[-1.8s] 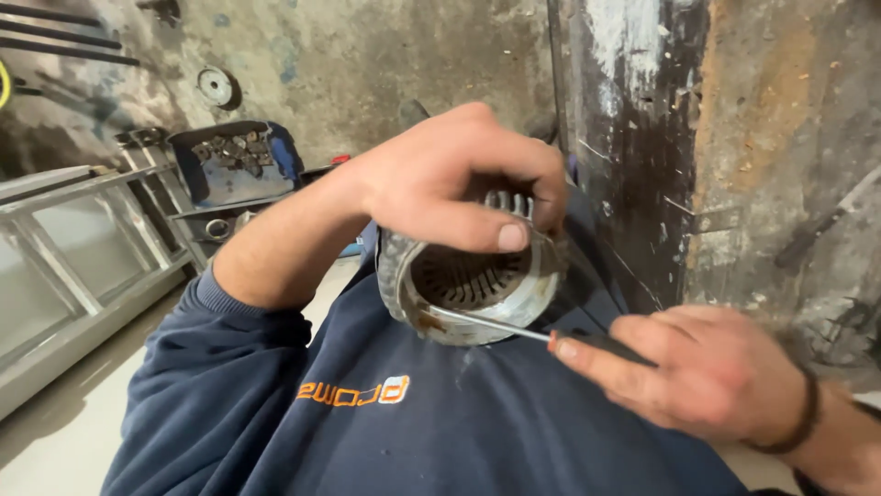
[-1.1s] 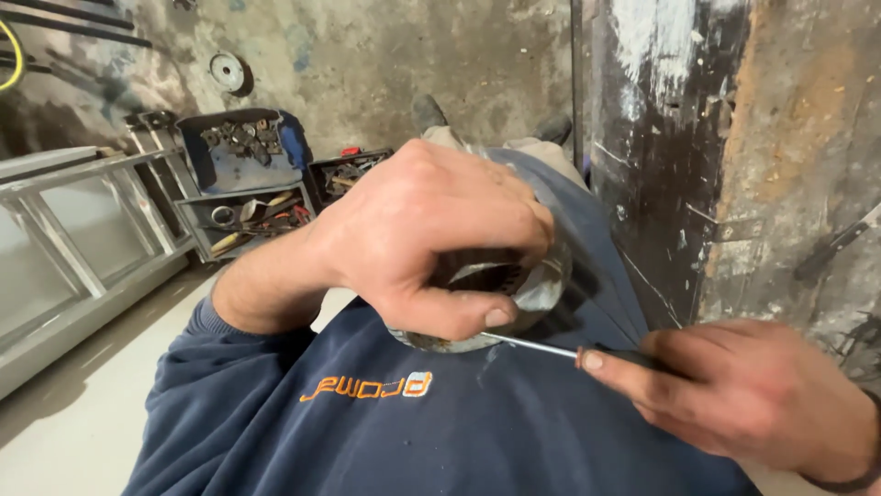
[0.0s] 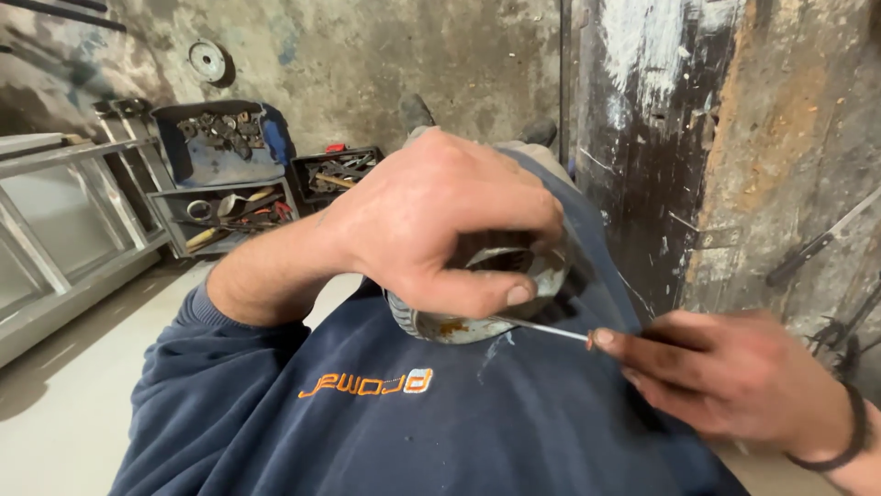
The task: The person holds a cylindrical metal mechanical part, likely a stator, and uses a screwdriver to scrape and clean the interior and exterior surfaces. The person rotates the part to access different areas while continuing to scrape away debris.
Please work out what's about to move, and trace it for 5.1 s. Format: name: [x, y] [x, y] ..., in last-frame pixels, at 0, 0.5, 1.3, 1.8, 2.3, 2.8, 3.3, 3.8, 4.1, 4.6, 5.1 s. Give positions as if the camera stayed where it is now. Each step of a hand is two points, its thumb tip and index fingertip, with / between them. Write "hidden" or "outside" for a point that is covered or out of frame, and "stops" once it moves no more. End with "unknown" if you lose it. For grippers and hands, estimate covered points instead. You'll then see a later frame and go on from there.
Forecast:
finned metal stator housing: [482, 262] [491, 259] [482, 251] [481, 246] [476, 249] [478, 260] [474, 278] [468, 299] [476, 300] [483, 296] [486, 289]
screwdriver with black and orange handle: [595, 340] [606, 349] [570, 347] [595, 342] [584, 341] [592, 328] [589, 346] [575, 344] [579, 343] stops
left hand: [515, 297]/[524, 250] [524, 273]/[544, 246] [502, 277]/[540, 235] [503, 279]/[560, 226] [508, 277]/[564, 225] [496, 296]/[565, 249] [494, 315]/[562, 275] [486, 327]/[552, 293] [492, 327]/[554, 297] [504, 320]/[560, 288] [513, 317]/[566, 288]
right hand: [640, 381]/[601, 340] [647, 386]/[605, 342] [635, 376]/[568, 347] [631, 375]/[594, 338] [624, 378]/[583, 338] [638, 376]/[601, 326] [636, 383]/[593, 334] [625, 376]/[579, 329] [630, 379]/[587, 330] stops

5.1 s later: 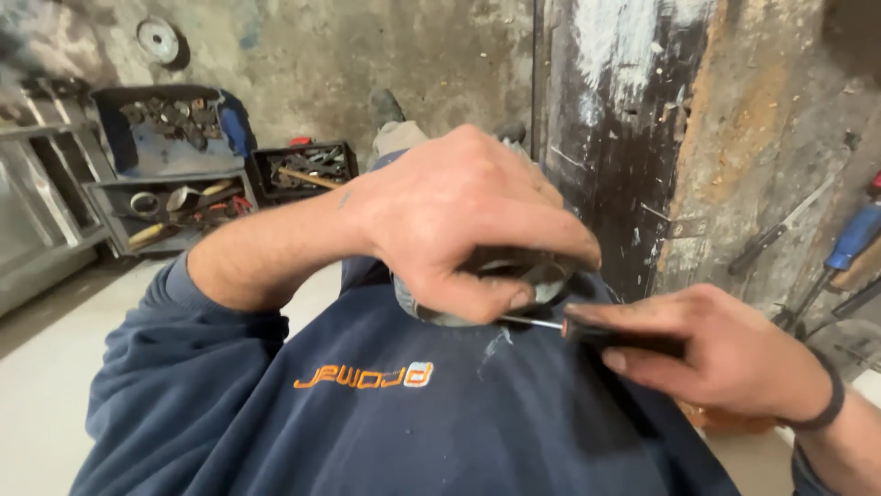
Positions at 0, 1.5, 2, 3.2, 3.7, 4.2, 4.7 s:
finned metal stator housing: [489, 258] [490, 276] [484, 277] [490, 245] [499, 233] stops
screwdriver with black and orange handle: [569, 328] [576, 334] [574, 344] [599, 341] [602, 334] [583, 323] [581, 322]
left hand: [517, 287]/[573, 254] [526, 308]/[589, 278] [521, 302]/[587, 271] [531, 268]/[583, 240] [537, 251]/[593, 222] [535, 251]/[601, 222] [530, 254]/[588, 222]
right hand: [621, 370]/[578, 317] [624, 375]/[582, 315] [617, 379]/[573, 327] [640, 373]/[598, 327] [640, 366]/[602, 320] [628, 356]/[590, 311] [622, 349]/[586, 310]

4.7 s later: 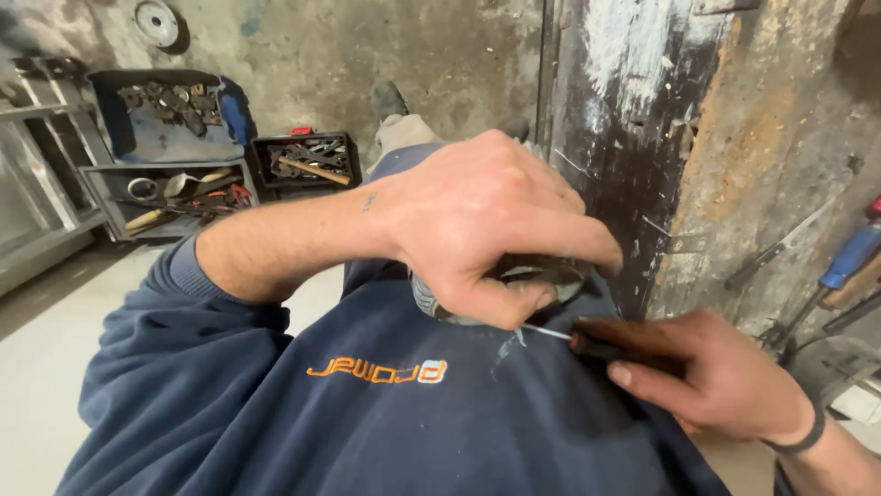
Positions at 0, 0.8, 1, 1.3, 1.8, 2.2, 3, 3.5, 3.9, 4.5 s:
finned metal stator housing: [504, 265] [507, 244] [497, 237] [482, 238] [462, 246] [462, 244] [460, 222] [454, 216] [462, 197] [471, 204]
screwdriver with black and orange handle: [578, 340] [543, 325] [537, 324] [534, 322] [525, 322] [535, 330] [538, 314] [535, 308] [525, 278] [619, 271]
left hand: [534, 289]/[593, 262] [487, 247]/[537, 226] [457, 249]/[502, 228] [441, 241]/[479, 214] [423, 231]/[463, 206] [424, 233]/[459, 207] [430, 205]/[461, 186] [426, 196]/[454, 180] [434, 176]/[464, 159] [507, 170]/[538, 147]
right hand: [618, 369]/[584, 328] [577, 353]/[550, 307] [574, 355]/[546, 310] [573, 350]/[539, 315] [562, 344]/[531, 314] [569, 349]/[534, 318] [572, 346]/[545, 296] [594, 320]/[536, 292] [573, 297]/[532, 272] [710, 289]/[617, 259]

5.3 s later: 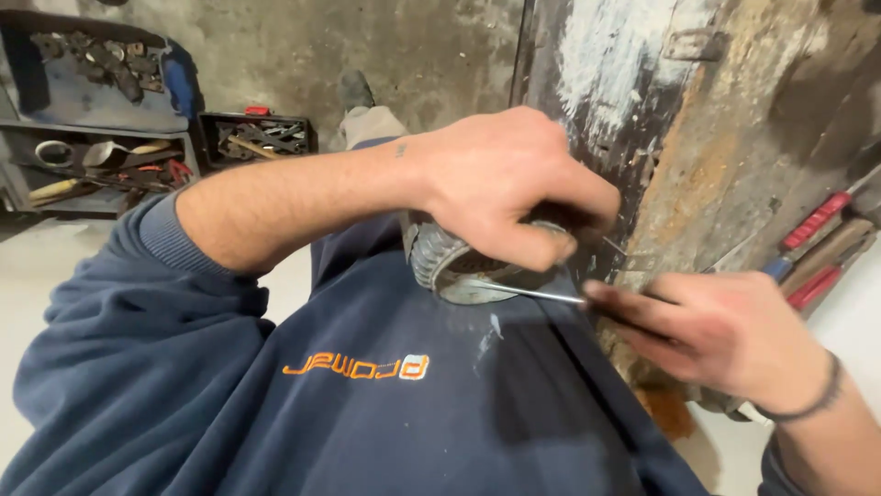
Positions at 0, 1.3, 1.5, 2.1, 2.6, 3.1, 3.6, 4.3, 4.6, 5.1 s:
finned metal stator housing: [479, 248] [484, 251] [478, 272] [472, 269] [469, 279] [463, 283] [464, 284] [461, 284] [467, 281] [463, 236]
screwdriver with black and orange handle: [592, 303] [551, 318] [590, 336] [584, 317] [594, 303] [584, 312] [579, 313] [592, 334] [590, 349] [596, 311]
left hand: [554, 251]/[580, 238] [535, 219]/[552, 207] [591, 242]/[586, 222] [596, 246]/[582, 229] [587, 265]/[572, 244] [587, 273]/[572, 252] [584, 281]/[571, 257] [573, 254]/[566, 234] [584, 246]/[569, 228] [584, 190]/[578, 178]
right hand: [619, 335]/[586, 287] [582, 345]/[558, 312] [635, 371]/[593, 321] [578, 329]/[615, 323] [585, 323]/[618, 307] [584, 323]/[611, 305] [574, 326]/[603, 308] [572, 356]/[588, 347] [578, 362]/[601, 349] [588, 318]/[618, 294]

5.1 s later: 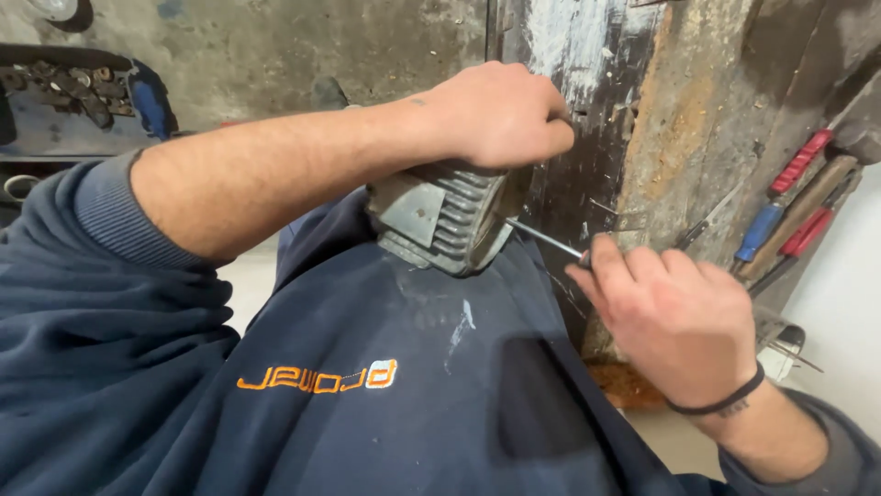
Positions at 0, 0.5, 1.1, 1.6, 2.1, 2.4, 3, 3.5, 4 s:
finned metal stator housing: [443, 204] [449, 194] [399, 150] [364, 131] [389, 105] [460, 153] [484, 144] [481, 129] [467, 156]
screwdriver with black and orange handle: [586, 258] [592, 232] [563, 156] [418, 97] [502, 62] hidden hidden hidden [523, 130]
left hand: [559, 137]/[553, 132] [559, 124]/[547, 122] [404, 50]/[411, 74] [311, 89]/[344, 106] [308, 25]/[366, 70] [407, 48]/[445, 98] [455, 76]/[482, 107] [436, 70]/[472, 102] [440, 75]/[468, 88]
right hand: [580, 266]/[607, 237] [582, 242]/[612, 229] [551, 178]/[548, 164] [416, 104]/[406, 100] [485, 67]/[478, 55] [540, 68]/[525, 70] [554, 110]/[531, 101] [532, 114]/[510, 104] [516, 163]/[511, 142]

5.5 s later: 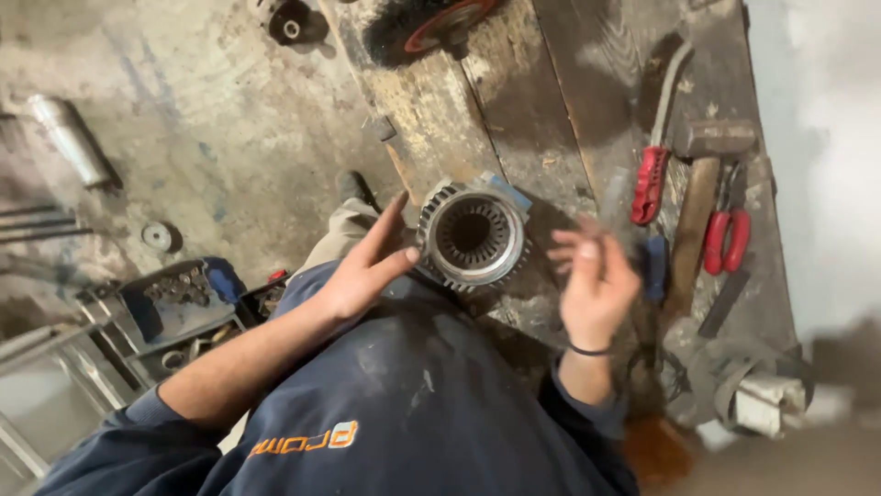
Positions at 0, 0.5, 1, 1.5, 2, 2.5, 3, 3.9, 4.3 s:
screwdriver with black and orange handle: [606, 227] [466, 291] [448, 245] [430, 256] [433, 255] [428, 250] [421, 247] [453, 236] [440, 234]
left hand: [409, 249]/[403, 196] [404, 261]/[476, 175] [403, 254]/[472, 173] stops
right hand: [576, 237]/[578, 216] [459, 304]/[481, 270] [442, 249]/[462, 222] [433, 253]/[440, 221] [431, 256]/[433, 218] [425, 264]/[427, 227] [424, 255]/[429, 225] [449, 233]/[461, 203] [438, 235]/[447, 205]

